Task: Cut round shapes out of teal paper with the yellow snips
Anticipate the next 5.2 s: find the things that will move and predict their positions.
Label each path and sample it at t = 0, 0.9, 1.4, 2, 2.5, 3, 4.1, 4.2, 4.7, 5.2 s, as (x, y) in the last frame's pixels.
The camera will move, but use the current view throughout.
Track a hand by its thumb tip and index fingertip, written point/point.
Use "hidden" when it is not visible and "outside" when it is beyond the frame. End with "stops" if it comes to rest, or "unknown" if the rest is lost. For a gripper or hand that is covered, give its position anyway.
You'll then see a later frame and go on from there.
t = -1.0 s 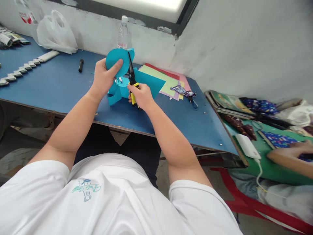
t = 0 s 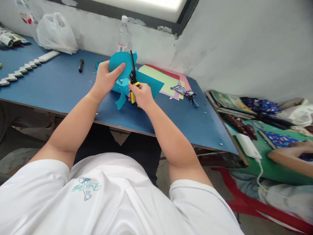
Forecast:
left hand: (127, 63)/(114, 76) (125, 60)/(114, 75) (124, 60)/(113, 75) (123, 58)/(113, 73) (124, 60)/(115, 73) (125, 60)/(114, 75) (122, 59)/(114, 73) (122, 58)/(114, 72) (120, 57)/(114, 73) (124, 60)/(116, 76)

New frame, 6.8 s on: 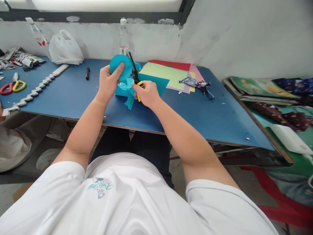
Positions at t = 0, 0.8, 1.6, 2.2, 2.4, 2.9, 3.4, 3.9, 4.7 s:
left hand: (124, 60)/(119, 77) (126, 64)/(117, 78) stops

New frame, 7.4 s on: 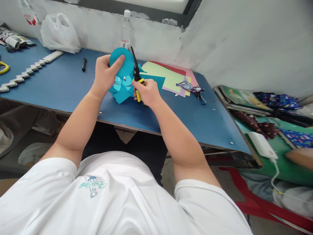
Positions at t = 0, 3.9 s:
yellow-handled snips: (137, 76) (158, 63)
large teal paper sheet: (151, 80) (133, 90)
left hand: (126, 55)/(117, 72) (130, 85)/(128, 84)
right hand: (127, 79)/(136, 91) (156, 57)/(148, 74)

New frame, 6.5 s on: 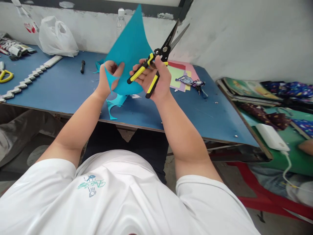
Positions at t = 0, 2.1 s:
right hand: (157, 51)/(140, 64) (139, 73)/(143, 65)

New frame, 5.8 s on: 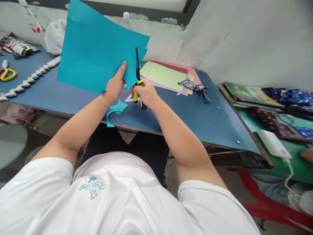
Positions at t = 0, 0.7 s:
left hand: (125, 73)/(128, 71) (125, 60)/(125, 77)

